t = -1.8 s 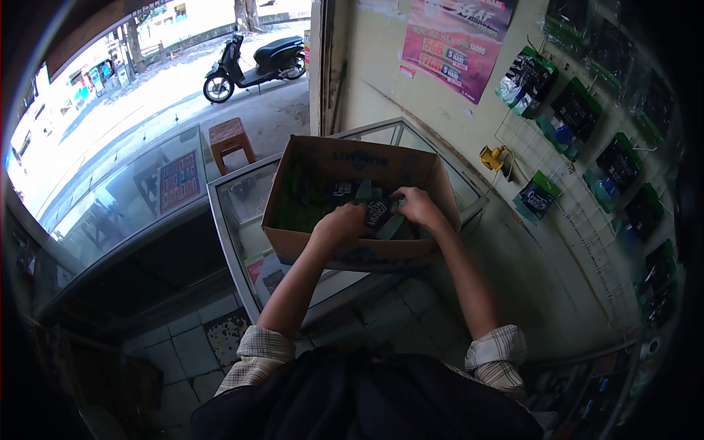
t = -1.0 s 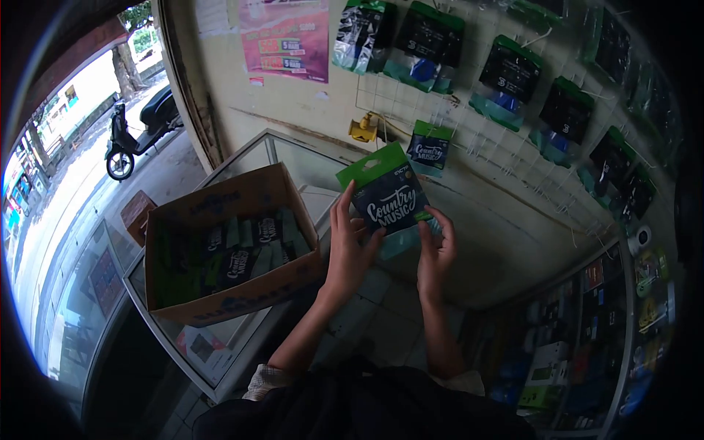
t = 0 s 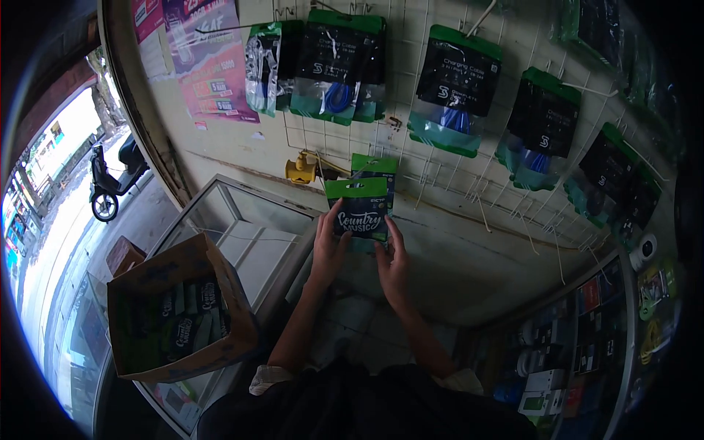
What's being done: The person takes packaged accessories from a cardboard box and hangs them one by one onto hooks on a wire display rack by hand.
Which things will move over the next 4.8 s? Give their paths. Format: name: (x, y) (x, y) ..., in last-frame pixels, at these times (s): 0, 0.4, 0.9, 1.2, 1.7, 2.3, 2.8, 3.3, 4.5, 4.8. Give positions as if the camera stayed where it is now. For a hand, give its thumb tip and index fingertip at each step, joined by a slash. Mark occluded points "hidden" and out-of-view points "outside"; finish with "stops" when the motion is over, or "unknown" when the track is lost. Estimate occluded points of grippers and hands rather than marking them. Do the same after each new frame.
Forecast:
green and navy Country Music packet: (359, 214) (354, 216) (372, 186) (370, 187) (370, 187) (370, 187) (370, 187) (370, 187) hidden hidden
green and navy Country Music packet: (181, 332) (181, 332) (181, 332) (181, 332) (181, 332) (181, 331) (181, 320) (226, 279) (372, 189) (370, 187)
left hand: (348, 235)/(339, 201) (343, 237)/(332, 204) (363, 211)/(358, 179) (359, 224)/(350, 192) (259, 281)/(238, 247) (161, 330)/(148, 318) (176, 337)/(150, 313) (234, 315)/(172, 273) (363, 226)/(351, 193) (351, 243)/(332, 213)
right hand: (376, 245)/(386, 220) (372, 246)/(379, 225) (383, 215)/(387, 187) (380, 236)/(385, 204) (263, 266)/(253, 255) (192, 338)/(185, 305) (194, 330)/(186, 299) (243, 299)/(254, 290) (379, 202)/(379, 208) (370, 244)/(375, 256)

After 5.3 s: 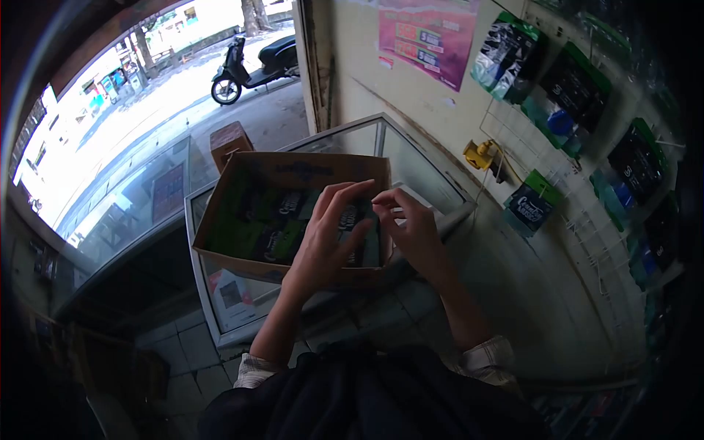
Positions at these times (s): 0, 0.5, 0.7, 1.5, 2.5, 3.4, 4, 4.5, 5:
green and navy Country Music packet: (273, 242) (307, 243) (305, 245) (488, 225) (529, 209) (532, 204) stops
green and navy Country Music packet: (348, 218) (348, 218) (348, 218) (348, 218) (348, 218) (344, 218) (341, 218) (332, 217) (314, 206)
left hand: (369, 224)/(369, 184) (296, 253)/(289, 228) (295, 257)/(295, 228) (462, 232)/(447, 179) (519, 208)/(525, 188) (410, 211)/(408, 174) (319, 249)/(319, 223) (312, 245)/(311, 219) (299, 218)/(296, 203)
right hand: (374, 210)/(379, 203) (344, 263)/(335, 224) (340, 262)/(334, 221) (491, 243)/(498, 248) (529, 227)/(532, 235) (406, 206)/(410, 206) (355, 243)/(348, 209) (333, 234)/(340, 207) (309, 201)/(324, 198)

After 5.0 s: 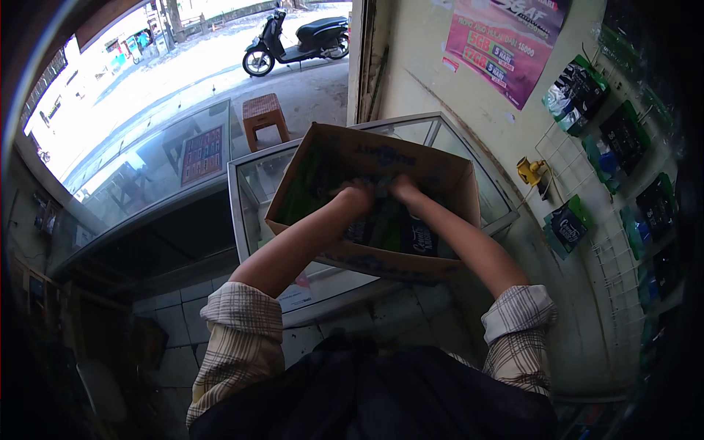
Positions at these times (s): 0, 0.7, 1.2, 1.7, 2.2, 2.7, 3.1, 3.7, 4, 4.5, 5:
green and navy Country Music packet: (381, 192) (511, 219) (559, 268) (559, 241) (560, 242) (558, 243) (556, 243) (562, 231) (563, 229) stops
left hand: (366, 203)/(362, 187) (516, 238)/(543, 227) (553, 262)/(566, 255) (559, 238)/(567, 218) (557, 236)/(564, 215) (555, 237)/(564, 217) (553, 237)/(570, 213) (559, 228)/(573, 207) (554, 237)/(566, 211) (490, 213)/(497, 179) (340, 222)/(335, 195)
right hand: (377, 187)/(389, 186) (560, 227)/(547, 214) (567, 284)/(591, 266) (567, 256)/(591, 233) (567, 254)/(590, 232) (565, 256)/(589, 233) (564, 256)/(587, 232) (565, 241)/(589, 222) (558, 252)/(580, 236) (498, 214)/(509, 185) (369, 246)/(361, 200)

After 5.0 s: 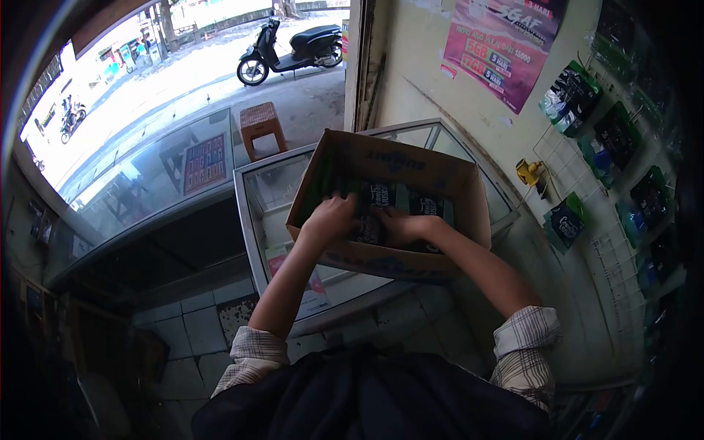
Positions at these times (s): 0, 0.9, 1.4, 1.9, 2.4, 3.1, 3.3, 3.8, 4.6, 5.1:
green and navy Country Music packet: (368, 227) (448, 209) (564, 259) (569, 235) (567, 226) stops
green and navy Country Music packet: hidden hidden (377, 230) (377, 230) (377, 230) (377, 230) (377, 230) (365, 218) (497, 224) (582, 294)
left hand: (355, 226)/(349, 200) (438, 191)/(439, 154) (557, 261)/(560, 219) (561, 243)/(568, 216) (554, 238)/(563, 213) (538, 261)/(549, 230) (535, 253)/(546, 215) (352, 214)/(350, 177) (466, 235)/(458, 167) (568, 295)/(586, 274)
right hand: (382, 249)/(372, 205) (470, 210)/(482, 207) (572, 275)/(573, 278) (574, 249)/(575, 253) (560, 244)/(578, 229) (537, 268)/(556, 255) (534, 250)/(548, 229) (377, 222)/(382, 186) (508, 233)/(516, 220) (588, 301)/(589, 299)

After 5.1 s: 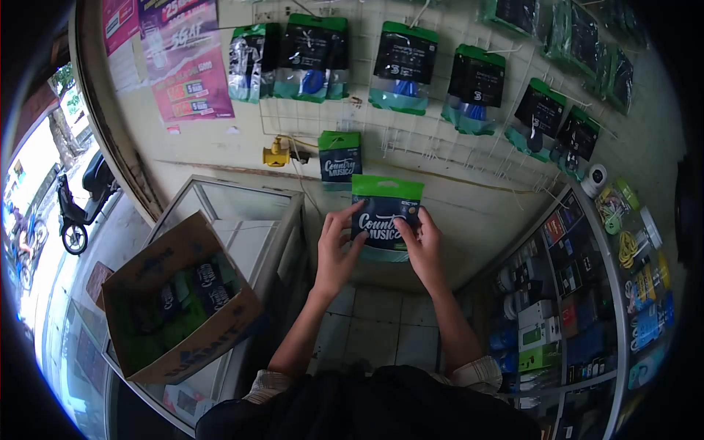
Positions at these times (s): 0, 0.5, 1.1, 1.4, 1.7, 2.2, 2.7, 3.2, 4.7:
green and navy Country Music packet: (385, 219) (381, 188) (386, 169) (383, 159) stops
green and navy Country Music packet: hidden hidden hidden hidden hidden hidden (208, 305) (193, 296) (381, 181)
left hand: (366, 237)/(363, 203) (367, 201)/(362, 167) (383, 182)/(374, 151) (387, 193)/(375, 163) (364, 228)/(357, 202) (182, 294)/(166, 275) (198, 326)/(196, 319) (190, 301)/(178, 282) (374, 185)/(369, 161)
right hand: (396, 220)/(401, 213) (391, 184)/(394, 183) (391, 165)/(398, 166) (395, 183)/(407, 175) (373, 226)/(377, 216) (203, 280)/(190, 259) (228, 303)/(207, 292) (201, 291)/(195, 282) (393, 190)/(407, 169)

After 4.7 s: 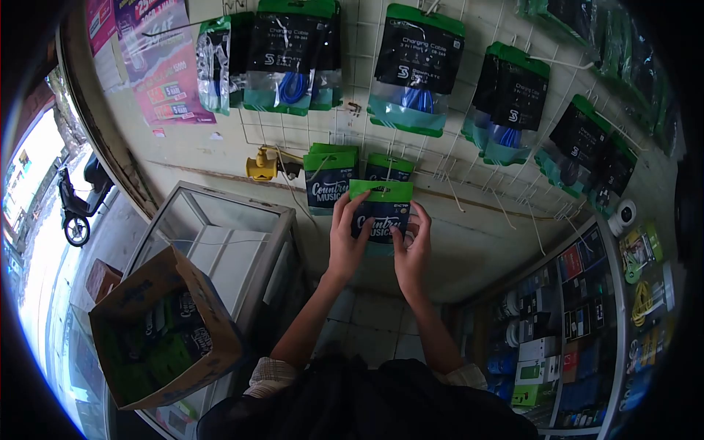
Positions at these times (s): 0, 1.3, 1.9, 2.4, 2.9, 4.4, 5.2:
green and navy Country Music packet: (380, 218) (393, 176) (393, 176) (393, 176) (393, 176) (393, 176) hidden
green and navy Country Music packet: (166, 359) (166, 359) (187, 348) (168, 343) (165, 324) (388, 198) (386, 185)
left hand: (370, 221)/(365, 193) (196, 301)/(173, 279) (189, 365)/(184, 354) (168, 348)/(156, 328) (218, 340)/(169, 302) (375, 209)/(377, 179) (340, 285)/(342, 260)
right hand: (393, 228)/(413, 203) (242, 277)/(235, 250) (214, 360)/(179, 332) (170, 330)/(159, 320) (199, 329)/(163, 288) (390, 210)/(404, 180) (367, 283)/(369, 263)

